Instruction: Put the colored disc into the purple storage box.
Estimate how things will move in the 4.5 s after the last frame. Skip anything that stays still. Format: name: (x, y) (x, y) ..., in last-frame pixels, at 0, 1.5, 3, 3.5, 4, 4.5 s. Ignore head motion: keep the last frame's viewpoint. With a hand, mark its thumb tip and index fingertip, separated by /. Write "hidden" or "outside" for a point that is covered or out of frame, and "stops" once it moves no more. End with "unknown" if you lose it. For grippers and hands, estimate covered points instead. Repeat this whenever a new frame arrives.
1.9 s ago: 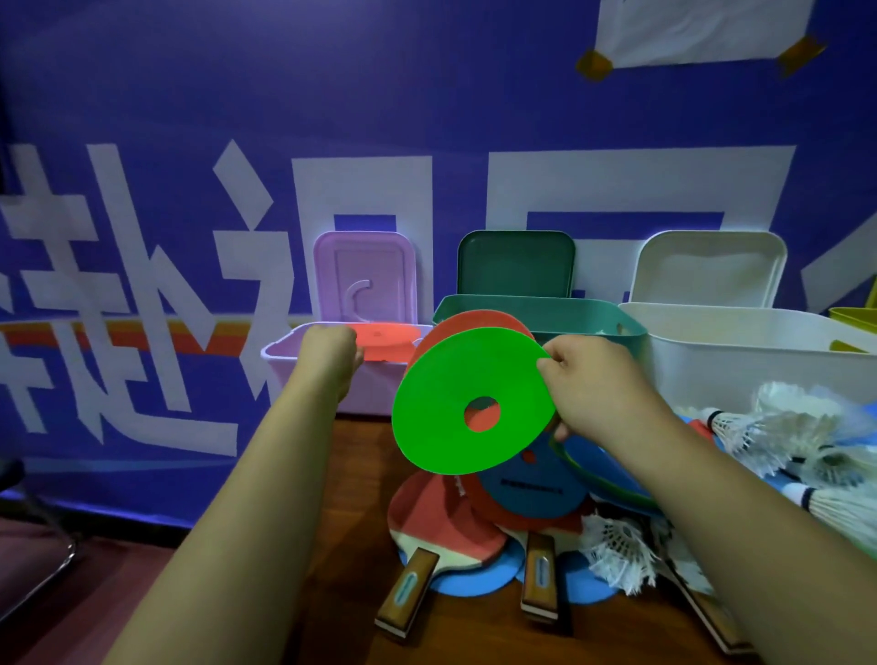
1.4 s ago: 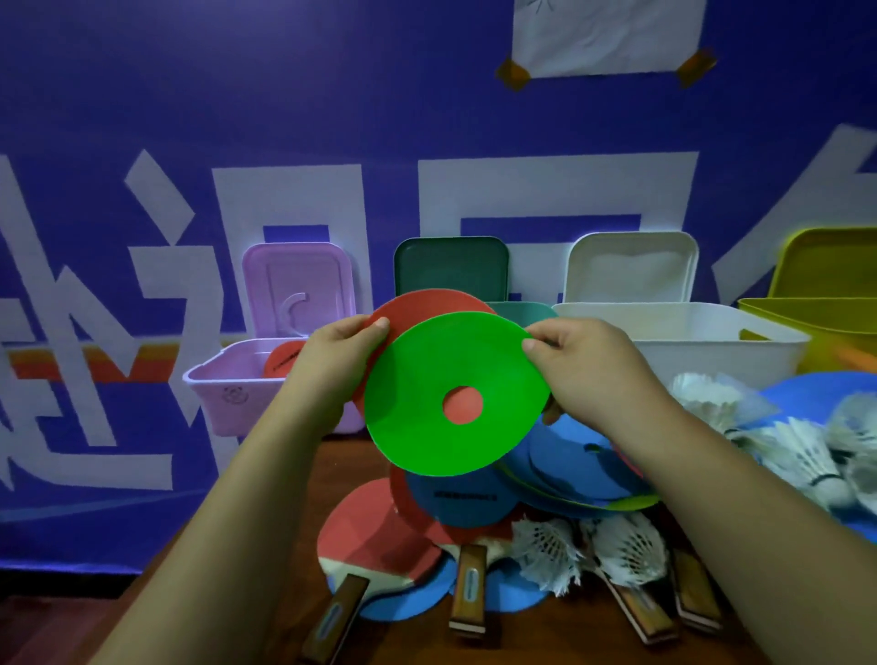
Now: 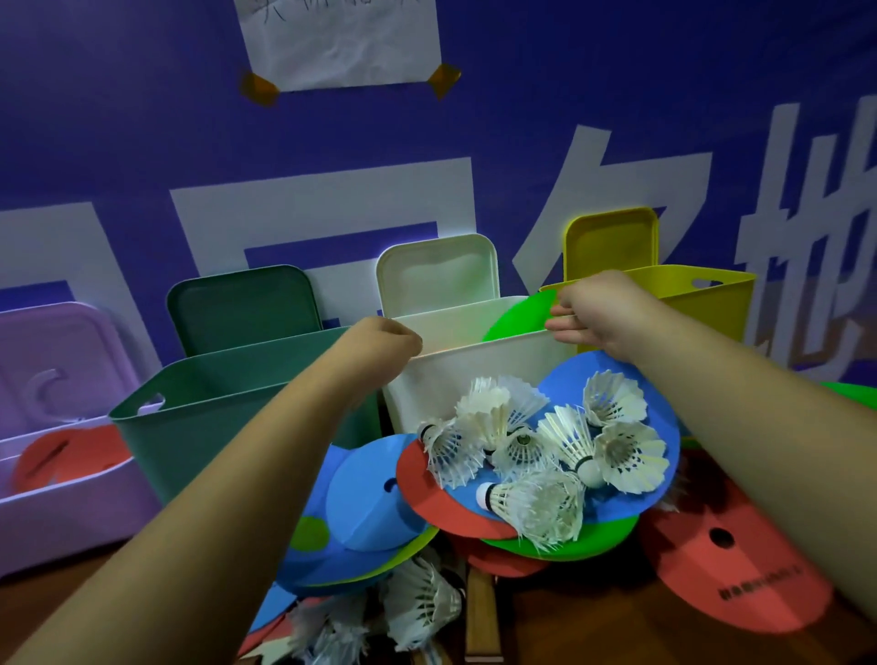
white shuttlecock: (484, 413) (317, 380) hidden hidden hidden hidden
white shuttlecock: (614, 399) (517, 354) hidden hidden hidden hidden
flat blue disc: (380, 492) (380, 492) (380, 492) (380, 492) (361, 486) (219, 399)
blue cone disc: (315, 524) (315, 524) (315, 524) (299, 497) (290, 499) (306, 509)
left hand: (414, 345)/(420, 352) (279, 379)/(280, 394) (267, 469)/(245, 481) (256, 443)/(257, 447) (282, 444)/(285, 422) (222, 355)/(221, 364)
right hand: (571, 306)/(555, 304) (519, 328)/(503, 331) (367, 440)/(352, 422) (388, 448)/(369, 416) (348, 433)/(343, 428) (336, 452)/(337, 434)

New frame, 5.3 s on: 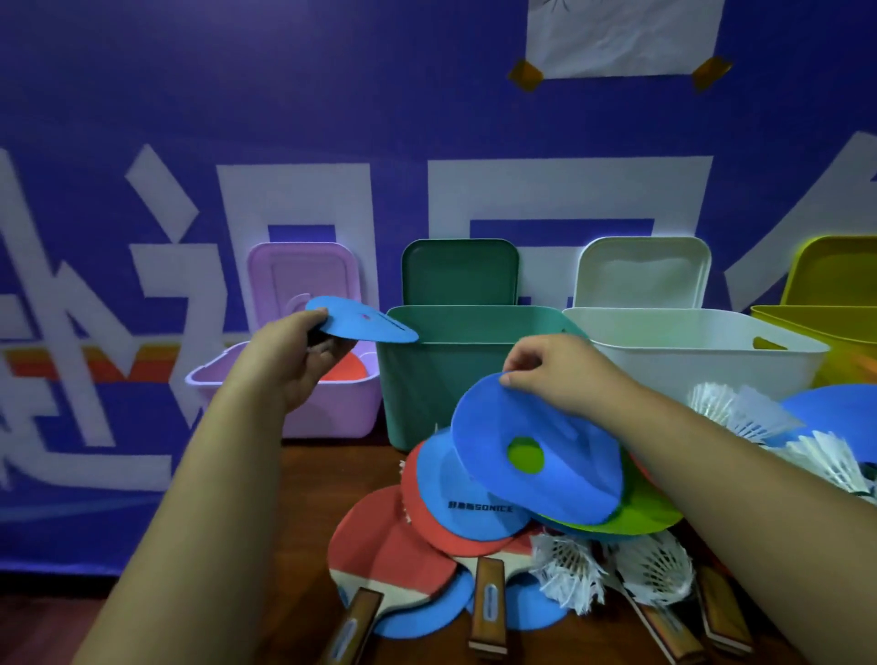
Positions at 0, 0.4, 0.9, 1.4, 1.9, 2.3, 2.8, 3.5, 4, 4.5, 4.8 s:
flat blue disc: (360, 321) (302, 340) hidden hidden hidden hidden hidden hidden hidden hidden hidden
blue cone disc: (537, 448) (443, 406) (472, 325) (668, 293) hidden hidden hidden hidden hidden hidden hidden
flat blue disc: (469, 487) (469, 487) (469, 487) (469, 487) (478, 479) (474, 468) (430, 413) (302, 359) (317, 378) stops
yellow-green cone disc: (633, 505) (633, 505) (633, 505) (633, 505) (633, 505) (580, 488) (525, 467) (447, 377) (559, 299) hidden hidden
flat red disc: (441, 521) (441, 521) (441, 521) (441, 521) (441, 521) (441, 521) (441, 521) (441, 521) (441, 521) (463, 494) (458, 484)
blue cone disc: hidden (583, 526) (583, 526) (583, 526) (583, 526) (583, 526) (583, 526) (583, 526) (583, 526) (583, 526) (592, 494)
left hand: (325, 313)/(336, 317) (286, 340)/(294, 346) (354, 356)/(366, 355) (469, 419)/(469, 417) (462, 457)/(449, 421) (458, 431)/(453, 415) (406, 379)/(396, 380) (306, 355)/(297, 362) (415, 398)/(422, 394) (443, 443)/(440, 426) (433, 427)/(441, 423)
right hand: (503, 381)/(510, 380) (466, 329)/(474, 335) (540, 318)/(542, 312) (702, 326)/(708, 312) (561, 430)/(547, 403) (523, 466)/(494, 441) (499, 380)/(504, 378) (524, 309)/(531, 317) (624, 332)/(625, 315) (656, 342)/(629, 331) (564, 431)/(513, 413)

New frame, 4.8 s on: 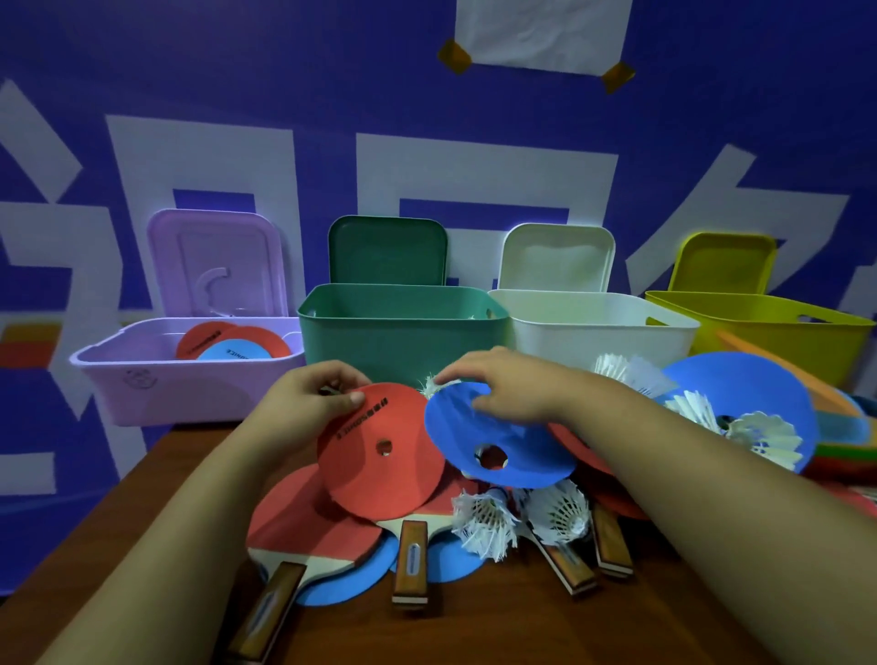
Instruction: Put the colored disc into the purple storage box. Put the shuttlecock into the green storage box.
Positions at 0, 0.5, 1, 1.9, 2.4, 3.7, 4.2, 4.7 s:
flat red disc: (382, 450) (331, 380) (231, 306) (249, 336) stops
blue cone disc: (499, 436) (414, 431) (272, 397) (419, 260) hidden hidden hidden hidden
white shuttlecock: hidden hidden (424, 433) (424, 433) (424, 433) (419, 428) (468, 264) hidden
white shuttlecock: hidden hidden hidden (373, 423) (373, 423) (373, 423) (369, 419) (360, 402)
left hand: (360, 400)/(368, 396) (292, 367)/(308, 359) (208, 351)/(199, 345) (319, 387)/(340, 377) (375, 439)/(342, 419) (321, 339)/(331, 312) (375, 430)/(388, 405) (371, 405)/(372, 407)
right hand: (485, 399)/(439, 385) (418, 368)/(421, 365) (387, 336)/(386, 340) (509, 291)/(503, 286) (575, 324)/(561, 314) (423, 432)/(437, 409) (480, 273)/(485, 276) (472, 320)/(459, 328)

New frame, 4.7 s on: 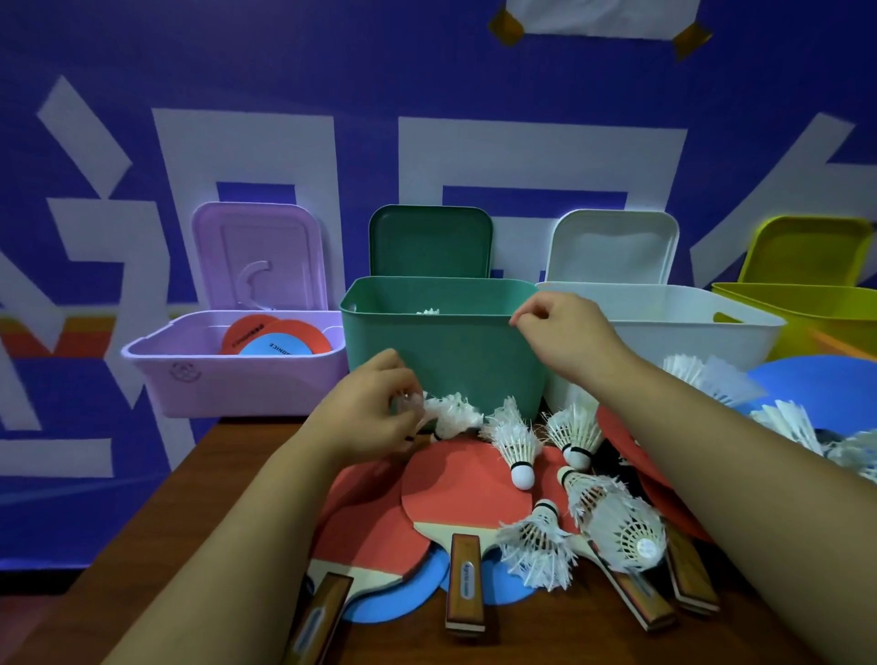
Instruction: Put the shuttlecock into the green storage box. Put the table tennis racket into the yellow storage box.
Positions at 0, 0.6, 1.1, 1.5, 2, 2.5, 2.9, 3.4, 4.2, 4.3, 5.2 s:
white shuttlecock: (407, 404) (435, 299) (411, 247) hidden hidden hidden hidden hidden hidden hidden hidden
white shuttlecock: (518, 452) (516, 455) (493, 378) (497, 300) (498, 250) hidden hidden hidden hidden hidden hidden
red table tennis racket: (366, 537) (366, 537) (366, 537) (366, 537) (366, 537) (366, 537) (366, 537) (358, 531) (333, 505) (332, 492) (803, 311)
red table tennis racket: (465, 496) (465, 496) (465, 496) (465, 496) (465, 496) (465, 496) (465, 496) (466, 495) (405, 451) (401, 438) (862, 292)
left hand: (416, 407)/(417, 409) (410, 300)/(403, 310) (391, 252)/(397, 245) (394, 293)/(394, 306) (396, 295)/(393, 306) (388, 266)/(398, 266) (366, 471)/(353, 457) (355, 609)/(305, 544) (318, 606)/(307, 556) (319, 603)/(306, 544) (806, 338)/(765, 322)
right hand: (526, 316)/(510, 325) (505, 448)/(513, 429) (488, 377)/(502, 369) (505, 303)/(520, 303) (512, 260)/(509, 264) (486, 290)/(475, 302) (442, 469)/(438, 480) (432, 623)/(454, 551) (490, 586)/(485, 511) (484, 587)/(480, 513) outside

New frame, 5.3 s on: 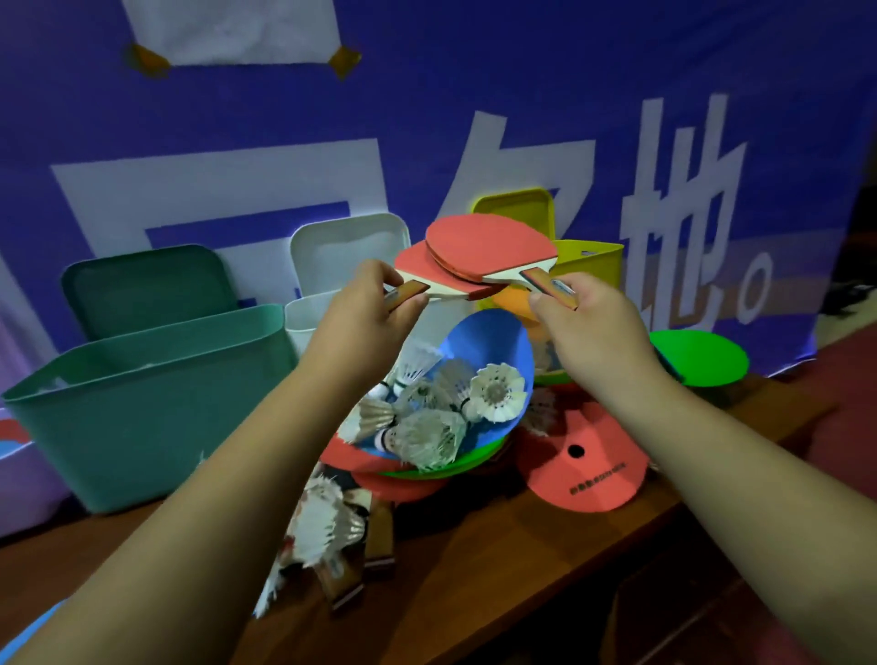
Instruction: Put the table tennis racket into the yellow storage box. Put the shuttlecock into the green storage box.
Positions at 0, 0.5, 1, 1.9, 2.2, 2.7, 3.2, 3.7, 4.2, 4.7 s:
red table tennis racket: (438, 274) (509, 231) (520, 273) hidden hidden hidden hidden hidden hidden hidden
red table tennis racket: (493, 250) (570, 217) (575, 218) hidden hidden hidden hidden hidden hidden hidden
white shuttlecock: (367, 418) (367, 418) (367, 418) (367, 418) (367, 418) (367, 418) (367, 418) (362, 411) (284, 386) (112, 330)
white shuttlecock: (423, 437) (423, 437) (423, 437) (423, 437) (423, 437) (423, 437) (423, 437) (404, 440) (340, 388) (199, 307)
left hand: (421, 294)/(400, 288) (487, 249)/(482, 260) (518, 257)/(497, 271) (517, 272)/(499, 280) (518, 272)/(496, 272) (483, 263)/(464, 258) (401, 380)/(406, 379) (347, 444)/(372, 421) (240, 388)/(255, 371) (63, 335)/(75, 323)
right hand: (538, 290)/(540, 301) (604, 241)/(613, 257) (609, 236)/(610, 252) (533, 229)/(532, 247) (545, 234)/(534, 258) (539, 237)/(525, 261) (481, 308)/(470, 326) (414, 433)/(390, 414) (360, 374)/(357, 383) (227, 311)/(220, 304)

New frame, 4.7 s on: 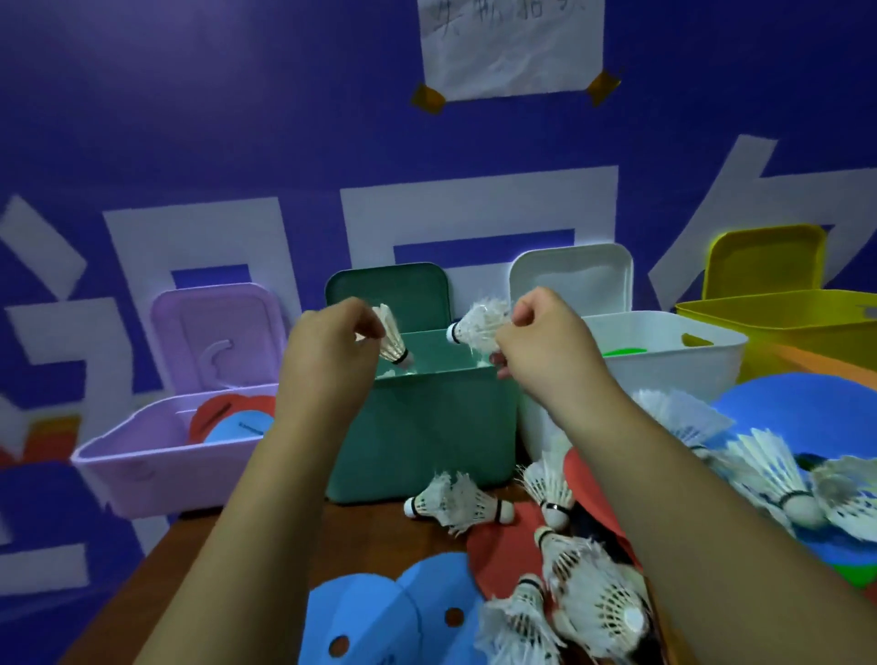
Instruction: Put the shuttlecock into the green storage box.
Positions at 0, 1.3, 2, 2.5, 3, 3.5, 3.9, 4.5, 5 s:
white shuttlecock: (434, 500) (434, 500) (434, 500) (437, 506) (415, 390) hidden hidden hidden hidden
white shuttlecock: (478, 506) (478, 506) (478, 506) (469, 497) (458, 365) (485, 353) (470, 329) hidden hidden
left hand: (366, 338)/(379, 329) (388, 358)/(415, 363) (421, 495)/(448, 465) (424, 502)/(427, 490) (407, 379)/(404, 375) (394, 377)/(383, 352) (399, 384)/(393, 375) (422, 380)/(421, 371) (450, 618)/(452, 592)
right hand: (513, 335)/(512, 327) (478, 351)/(453, 367) (491, 472)/(443, 482) (485, 487)/(475, 489) (485, 327)/(474, 342) (507, 321)/(502, 338) (494, 326)/(488, 317) (474, 381)/(451, 395) (478, 557)/(454, 560)

